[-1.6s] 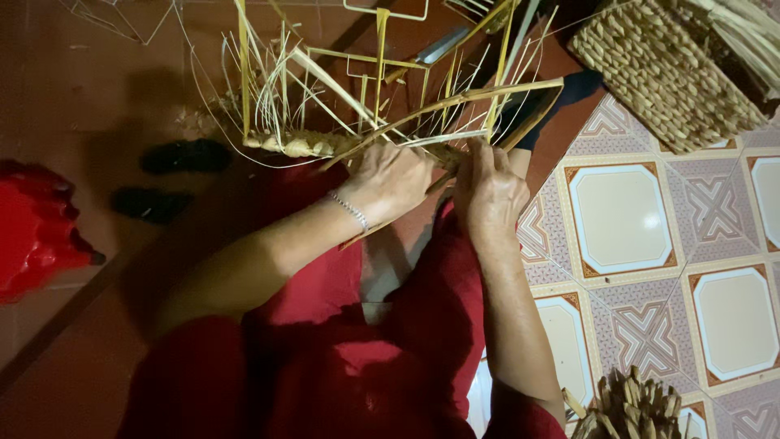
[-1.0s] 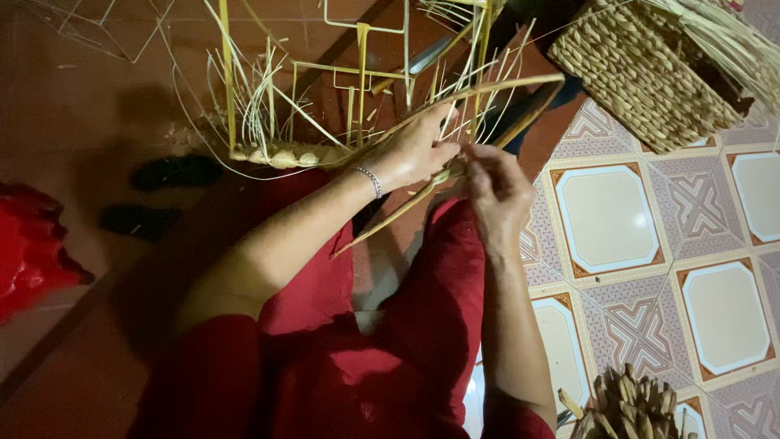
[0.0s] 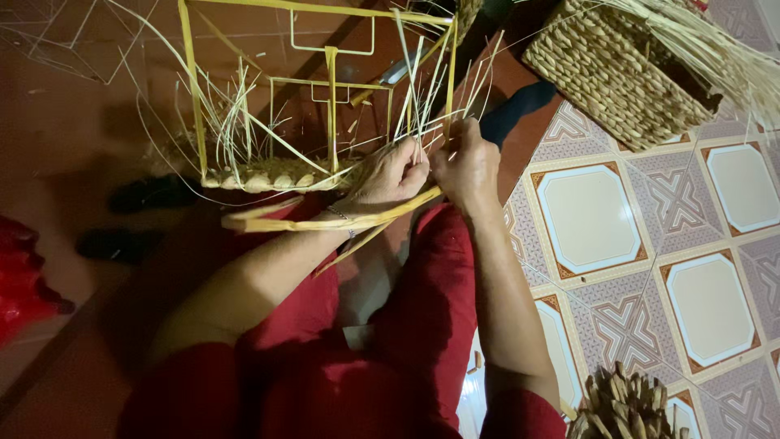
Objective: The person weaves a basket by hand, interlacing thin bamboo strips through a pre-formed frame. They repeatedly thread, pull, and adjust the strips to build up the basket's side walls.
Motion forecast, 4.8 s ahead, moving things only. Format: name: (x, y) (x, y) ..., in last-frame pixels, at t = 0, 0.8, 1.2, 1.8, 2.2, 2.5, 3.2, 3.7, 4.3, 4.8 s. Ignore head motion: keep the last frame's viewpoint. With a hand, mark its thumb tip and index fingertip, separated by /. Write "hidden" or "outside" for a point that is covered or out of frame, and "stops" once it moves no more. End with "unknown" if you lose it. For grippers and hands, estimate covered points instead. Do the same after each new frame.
yellow wire basket frame with partial weaving: (324, 107) (326, 105) (326, 101) (321, 101) (322, 100) (318, 99) (318, 96) (315, 98) (307, 98) (305, 99)
bent dried water hyacinth strand: (305, 224) (309, 266) (309, 266) (309, 266) (309, 266) (354, 165) (333, 45) (578, 230) (482, 168) (259, 178)
left hand: (423, 164)/(417, 161) (422, 157)/(420, 152) (426, 152)/(419, 151) (424, 150)/(419, 148) (433, 143)/(427, 147) (435, 152)/(424, 147) (422, 149)/(426, 129) (409, 144)/(402, 126) (411, 176)/(417, 135) (298, 163)/(337, 178)
right hand: (443, 147)/(454, 132) (457, 58)/(466, 36) (452, 64)/(461, 54) (445, 133)/(444, 137) (450, 208)/(444, 179) (443, 174)/(446, 161) (431, 172)/(432, 163) (443, 168)/(451, 156) (436, 168)/(444, 162) (437, 154)/(443, 152)

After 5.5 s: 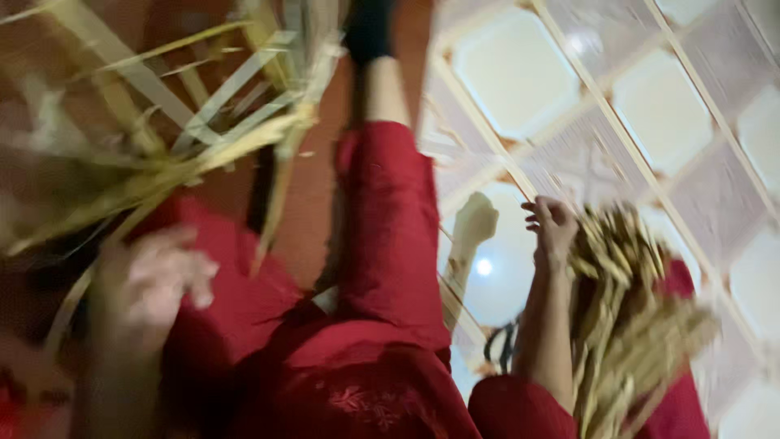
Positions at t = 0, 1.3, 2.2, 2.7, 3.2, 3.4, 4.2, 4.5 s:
yellow wire basket frame with partial weaving: (171, 85) (171, 85) (171, 85) (171, 85) (171, 85) (171, 85) (110, 41) (115, 45)
bent dried water hyacinth strand: (152, 189) (152, 189) (152, 189) (152, 189) (152, 189) (152, 189) (145, 152) (151, 155)
long dried water hyacinth strand: hidden (377, 184) (217, 186) (336, 129) outside outside (153, 190) (154, 198)
left hand: (140, 272)/(194, 234) (383, 206)/(383, 187) outside unknown
right hand: (537, 197)/(535, 197) (390, 211)/(395, 203) (408, 305)/(392, 280) (482, 315)/(481, 313) (483, 249)/(483, 241) (416, 178)/(416, 173) (313, 85)/(309, 75) (308, 69)/(307, 68)

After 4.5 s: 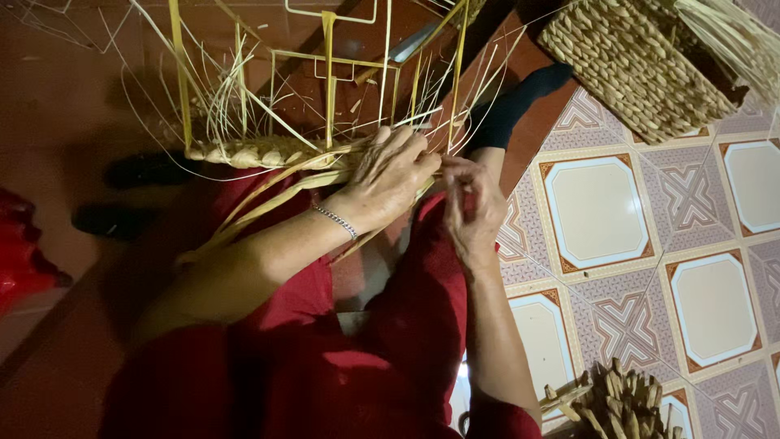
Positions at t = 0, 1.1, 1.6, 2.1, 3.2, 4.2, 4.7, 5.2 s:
bent dried water hyacinth strand: (299, 167) (282, 193) (246, 244) (352, 240) (348, 242) (318, 230) (315, 228) (309, 224)
long dried water hyacinth strand: (280, 199) (258, 220) (211, 287) (335, 265) (325, 260) (321, 262) stops
short dried water hyacinth strand: (360, 243) (382, 108) (441, 136) hidden (435, 99) (292, 89) (307, 170) (374, 182)
left hand: (424, 171)/(429, 164) (402, 192)/(391, 158) (415, 224)/(417, 201) (365, 178)/(377, 173) (409, 170)/(397, 167) (377, 158)/(372, 152) (382, 206)/(395, 190) (350, 182)/(345, 174)
right hand: (450, 167)/(451, 167) (433, 173)/(429, 163) (438, 168)/(437, 165) (439, 174)/(430, 170) (433, 163)/(431, 157) (412, 163)/(418, 162) (429, 157)/(439, 163) (480, 177)/(504, 141)

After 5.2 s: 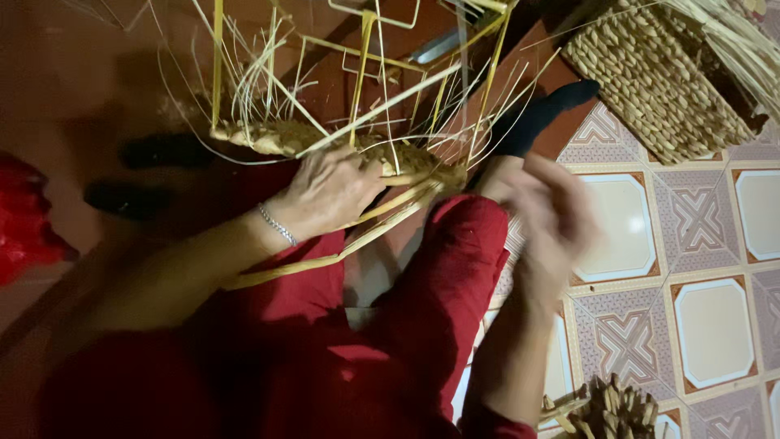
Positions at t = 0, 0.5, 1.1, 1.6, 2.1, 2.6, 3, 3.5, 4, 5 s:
yellow wire basket frame with partial weaving: (356, 80) (359, 77) (357, 78) (353, 77) (356, 77) (362, 75) (362, 74) (360, 76) (361, 75) (376, 47)
bent dried water hyacinth strand: (372, 213) (372, 213) (372, 213) (376, 198) (350, 189) (312, 189) (314, 151) (316, 146) (314, 140) (259, 125)
long dried water hyacinth strand: (335, 259) (335, 259) (335, 259) (335, 259) (243, 199) (311, 198) (314, 161) (315, 158) (316, 152) (293, 132)
short dried water hyacinth strand: (396, 180) (397, 176) (389, 176) (380, 170) (376, 169) (369, 181) stops
left hand: (368, 178)/(364, 170) (377, 176)/(375, 164) (374, 176)/(369, 179) (368, 200)/(372, 191) (355, 189)/(360, 165) (406, 236)/(423, 208) (410, 149)/(396, 161) (398, 122)/(390, 111) (422, 144)/(415, 134) (430, 250)/(447, 230)
right hand: (511, 186)/(539, 152) (458, 210)/(469, 190) (448, 158)/(453, 163) (445, 155)/(455, 138) (424, 190)/(421, 167) (443, 163)/(441, 160) (441, 161)/(442, 159) (441, 161)/(438, 161) (443, 159)/(439, 155) (437, 138)/(435, 142)

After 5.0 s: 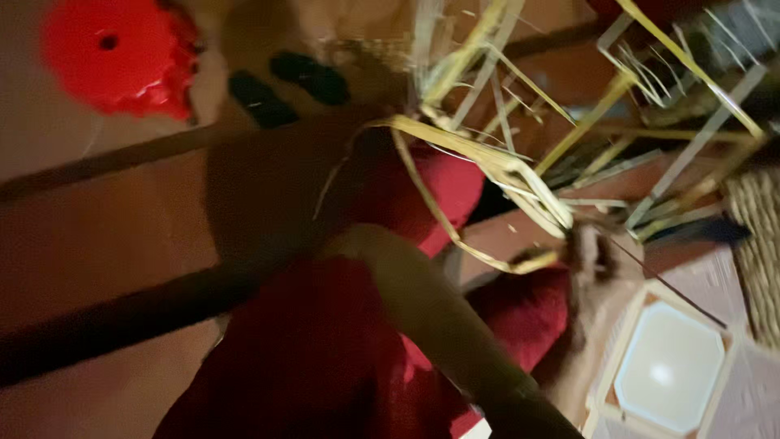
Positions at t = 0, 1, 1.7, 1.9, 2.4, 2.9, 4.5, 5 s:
yellow wire basket frame with partial weaving: (585, 122) (574, 104) (578, 98) (578, 106) (559, 135) (563, 139) (554, 139) (549, 133)
bent dried water hyacinth strand: (469, 149) (474, 135) (472, 138) (469, 146) (528, 229) (498, 214) (511, 226) (511, 226)
long dried water hyacinth strand: (463, 154) (467, 139) (466, 143) (462, 151) (412, 176) (409, 160) (507, 228) (507, 228)
short dried water hyacinth strand: (457, 238) (457, 238) (457, 238) (457, 238) (457, 238) (457, 238) (541, 147) (494, 142)
thin pale bamboo strip: hidden hidden hidden hidden (622, 254) (581, 222) (643, 221) (668, 227)
left hand: (523, 327)/(549, 319) (424, 195)/(425, 180) (474, 214)/(479, 196) (539, 231)/(554, 207) (492, 221)/(509, 212) (482, 205)/(480, 192) (441, 227)/(475, 210) (514, 193)/(511, 192)
right hand: (589, 233)/(583, 234) (594, 213)/(587, 222) (594, 222)/(590, 229) (586, 231)/(583, 233) (573, 237)/(571, 240) (572, 224)/(569, 242) (545, 240)/(554, 237) (541, 234)/(556, 236)

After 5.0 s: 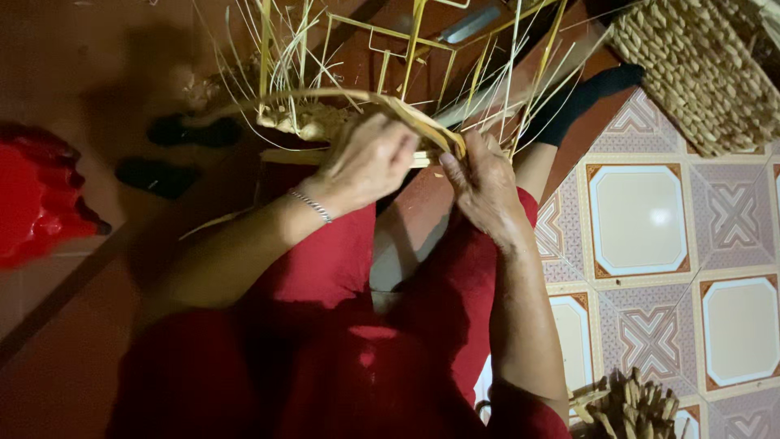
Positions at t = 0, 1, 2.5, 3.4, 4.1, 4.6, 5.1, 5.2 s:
short dried water hyacinth strand: (366, 98) (362, 80) (337, 78) (352, 4) (235, 129) (232, 145) (231, 149) (238, 153)
thin pale bamboo strip: (536, 91) (553, 102) (557, 92) (535, 58) (317, 198) (458, 45) (256, 141) (256, 140)
left hand: (405, 133)/(405, 134) (411, 148)/(404, 150) (442, 133)/(440, 90) (448, 129)/(451, 121) (393, 139)/(390, 136) (383, 156)/(372, 162) (385, 147)/(376, 149) (386, 145)/(376, 148)
right hand: (441, 158)/(455, 152) (430, 158)/(438, 150) (441, 163)/(440, 150) (434, 155)/(427, 142) (424, 146)/(430, 143) (432, 129)/(441, 137) (509, 170)/(506, 165) (505, 169)/(502, 167)

